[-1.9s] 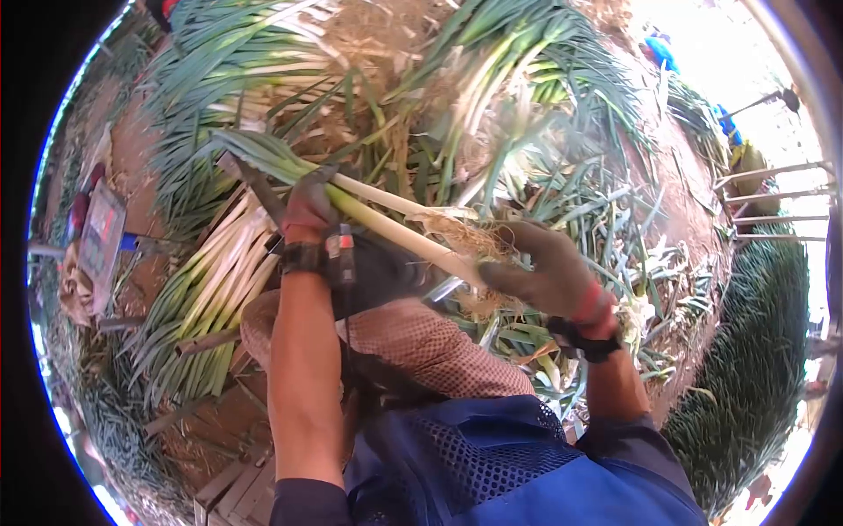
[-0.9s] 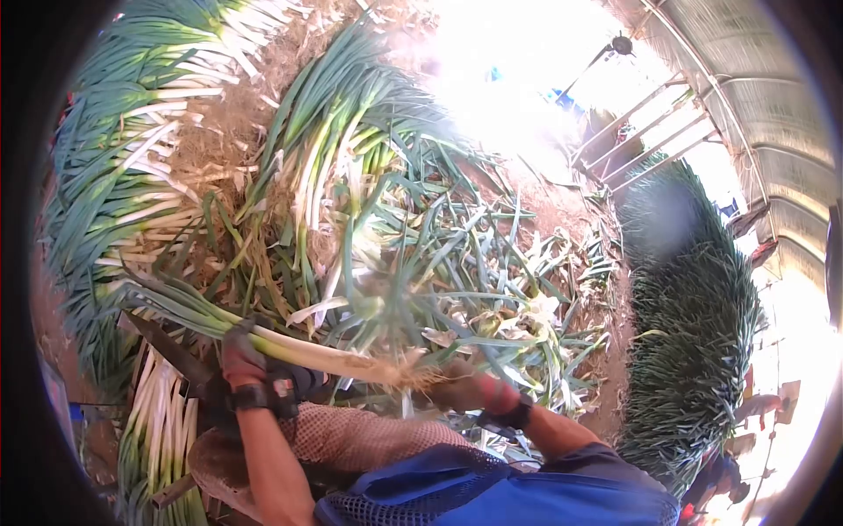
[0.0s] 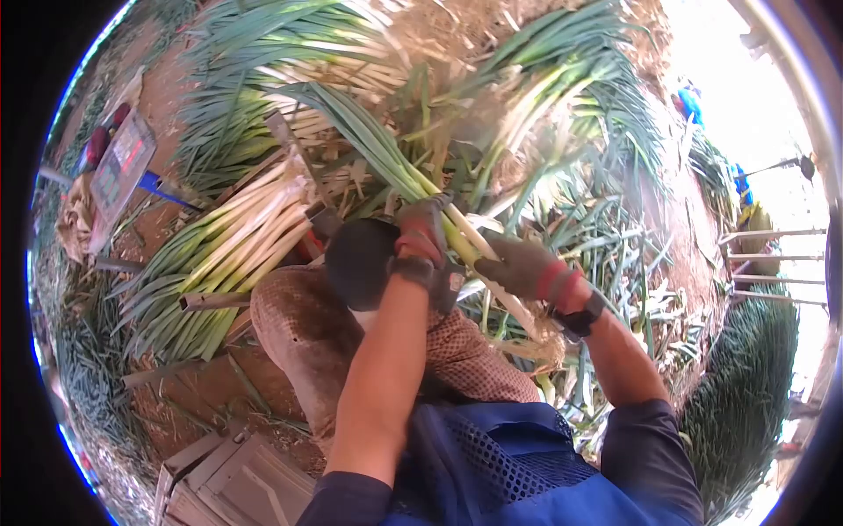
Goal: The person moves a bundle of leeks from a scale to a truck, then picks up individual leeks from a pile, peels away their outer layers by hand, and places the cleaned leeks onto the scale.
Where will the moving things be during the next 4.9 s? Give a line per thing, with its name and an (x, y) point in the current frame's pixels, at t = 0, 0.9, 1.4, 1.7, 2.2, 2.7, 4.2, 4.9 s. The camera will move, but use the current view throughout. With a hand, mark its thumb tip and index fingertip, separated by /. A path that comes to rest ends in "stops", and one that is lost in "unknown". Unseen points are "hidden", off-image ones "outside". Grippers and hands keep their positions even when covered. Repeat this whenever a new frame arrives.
small bunch of leeks: (428, 200) (138, 222) (207, 273) (201, 265) (212, 243) hidden hidden hidden
small bunch of leeks: hidden hidden hidden hidden hidden (533, 89) (572, 85) (538, 182)
left hand: (443, 188)/(449, 195) (66, 269)/(74, 241) (205, 311)/(209, 305) (230, 301)/(221, 295) (243, 309)/(239, 301) (229, 360)/(234, 358) (279, 256)/(271, 255) (541, 203)/(537, 211)
right hand: (485, 260)/(496, 249) (271, 189)/(258, 159) (281, 213)/(280, 210) (246, 232)/(245, 222) (270, 231)/(275, 227) (496, 147)/(496, 149) (558, 128)/(557, 133) (534, 328)/(541, 301)

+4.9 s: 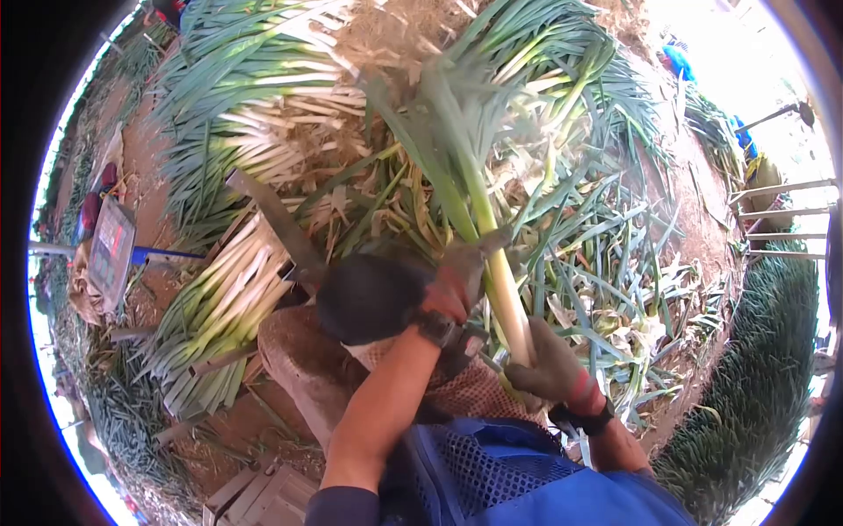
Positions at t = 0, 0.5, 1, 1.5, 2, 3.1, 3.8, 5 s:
small bunch of leeks: (485, 224) (399, 206) (394, 204) (409, 223) (422, 237) (426, 242) (445, 271) (236, 325)
left hand: (504, 232)/(505, 236) (377, 157)/(382, 153) (366, 160)/(372, 164) (397, 192)/(406, 182) (406, 228)/(436, 213) (417, 222)/(430, 223) (433, 229)/(465, 226) (115, 292)/(115, 236)
right hand: (507, 370)/(518, 337) (511, 343)/(479, 333) (690, 372)/(683, 374) (534, 264)/(531, 242) (441, 178)/(448, 181) (580, 199)/(594, 188) (534, 377)/(484, 362) (535, 434)/(536, 365)

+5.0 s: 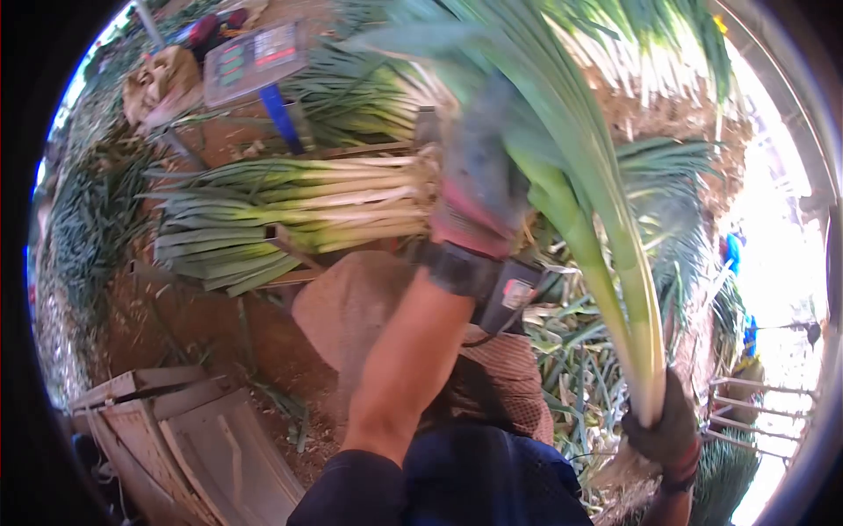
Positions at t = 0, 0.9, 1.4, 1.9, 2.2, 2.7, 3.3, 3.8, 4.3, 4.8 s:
small bunch of leeks: (599, 237) (281, 187) (277, 190) (277, 190) (277, 190) (277, 190) (277, 190) (277, 190) (277, 190) hidden
single thin leek: hidden (440, 207) (432, 198) (511, 250) (610, 150) (584, 189) (611, 196) (655, 166) (584, 74) (257, 158)
strip of outer leek leaf: hidden (186, 253) (180, 257) (180, 257) (180, 257) (175, 246) (78, 299) hidden hidden hidden
left hand: (503, 96)/(500, 63) (179, 234)/(190, 235) (232, 229)/(229, 221) (415, 389)/(403, 391) (284, 429)/(268, 416) (190, 246)/(186, 240) unknown
right hand: (631, 420)/(656, 367) (389, 164)/(390, 146) (371, 206)/(393, 207) (482, 195)/(493, 201) (621, 147)/(609, 148) (608, 211)/(613, 191) (615, 201)/(616, 182) unknown

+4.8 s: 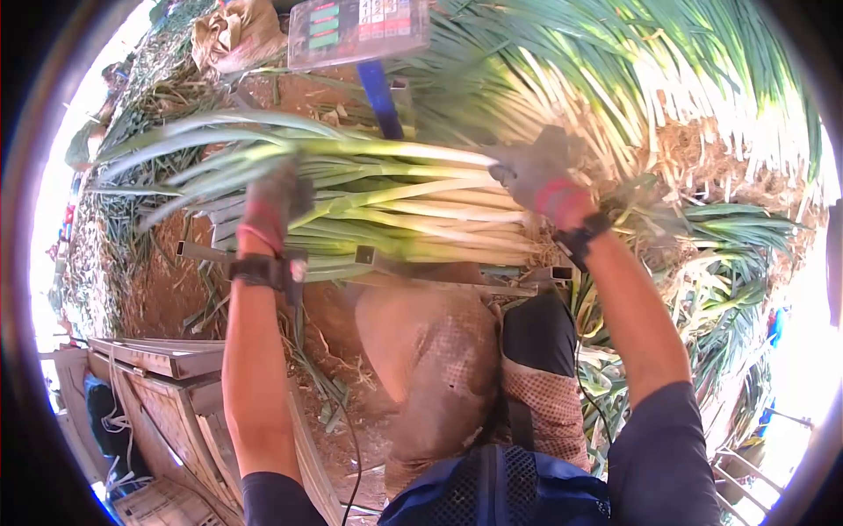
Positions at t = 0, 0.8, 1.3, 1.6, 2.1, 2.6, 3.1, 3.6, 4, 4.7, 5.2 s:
single thin leek: (349, 147) (383, 138) (383, 138) (383, 138) hidden hidden hidden hidden hidden hidden hidden
thick bunch of leeks: hidden hidden hidden hidden hidden (718, 251) (718, 251) (713, 250) (711, 258) (721, 333) (696, 350)
left hand: (295, 161)/(304, 160) (352, 184)/(353, 168) (350, 181)/(352, 162) (359, 167)/(352, 147) (367, 179)/(363, 165) (352, 176)/(348, 162) (478, 218)/(469, 204) (487, 230)/(479, 218) (483, 235)/(476, 223) (679, 351)/(679, 337) (666, 362)/(664, 362)
right hand: (492, 171)/(491, 155) (483, 196)/(486, 189) (464, 153)/(464, 149) (492, 180)/(489, 174) (479, 178)/(480, 181) (664, 248)/(660, 249) (708, 295)/(704, 298) (698, 235)/(707, 256) (693, 261)/(696, 266) (692, 371)/(692, 360) (661, 406)/(665, 404)

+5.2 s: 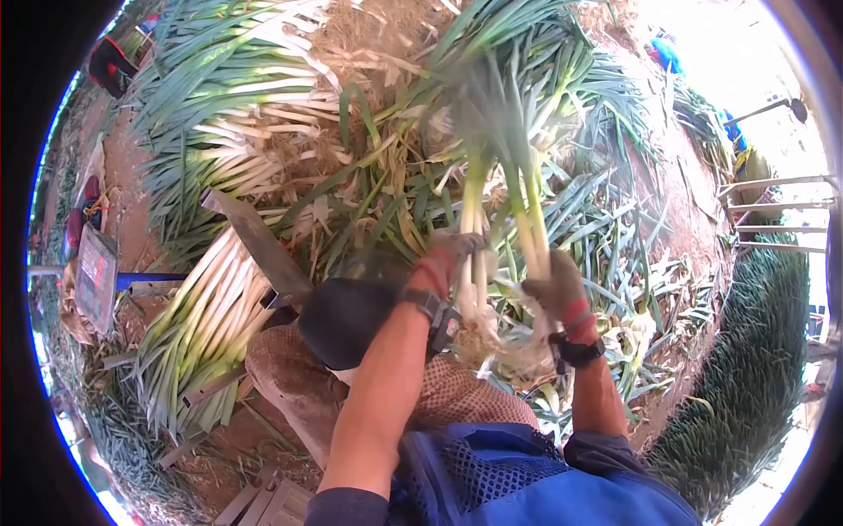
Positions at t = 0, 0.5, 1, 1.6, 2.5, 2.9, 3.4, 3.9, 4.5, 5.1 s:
thick bunch of leeks: (503, 191) (494, 200) (486, 198) (483, 201) (495, 204) (495, 212) (483, 251) (404, 282) (380, 211) (392, 222)
left hand: (481, 237)/(486, 235) (469, 249)/(475, 246) (472, 250)/(478, 243) (469, 233)/(474, 240) (482, 238)/(483, 240) (493, 230)/(493, 239) (479, 213)/(498, 214) (390, 237)/(427, 221) (350, 174)/(361, 170) (365, 182)/(371, 176)
right hand: (525, 282)/(538, 269) (504, 269)/(507, 257) (485, 263)/(480, 256) (482, 254)/(478, 252) (512, 255)/(509, 250) (485, 262)/(482, 249) (485, 341)/(473, 308) (449, 367)/(425, 333) (641, 416)/(641, 397) (428, 308)/(430, 287)

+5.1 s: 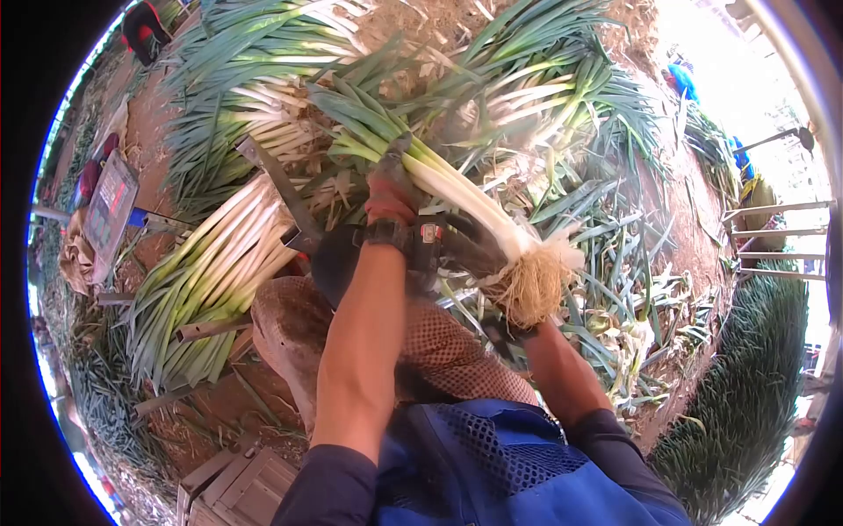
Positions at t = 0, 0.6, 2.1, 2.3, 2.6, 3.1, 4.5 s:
thick bunch of leeks: (424, 171) (425, 180) (427, 197) (404, 198) (423, 186) (438, 173) (480, 297)
left hand: (405, 133)/(409, 133) (405, 142)/(409, 142) (422, 176)/(423, 171) (411, 173)/(420, 168) (447, 212)/(452, 226) (457, 304)/(448, 259) (371, 201)/(394, 169)
right hand: (448, 251)/(450, 239) (539, 308)/(554, 252) (559, 289)/(547, 267) (434, 294)/(437, 256) (482, 276)/(496, 228) (528, 248)/(520, 249) (532, 457)/(555, 364)

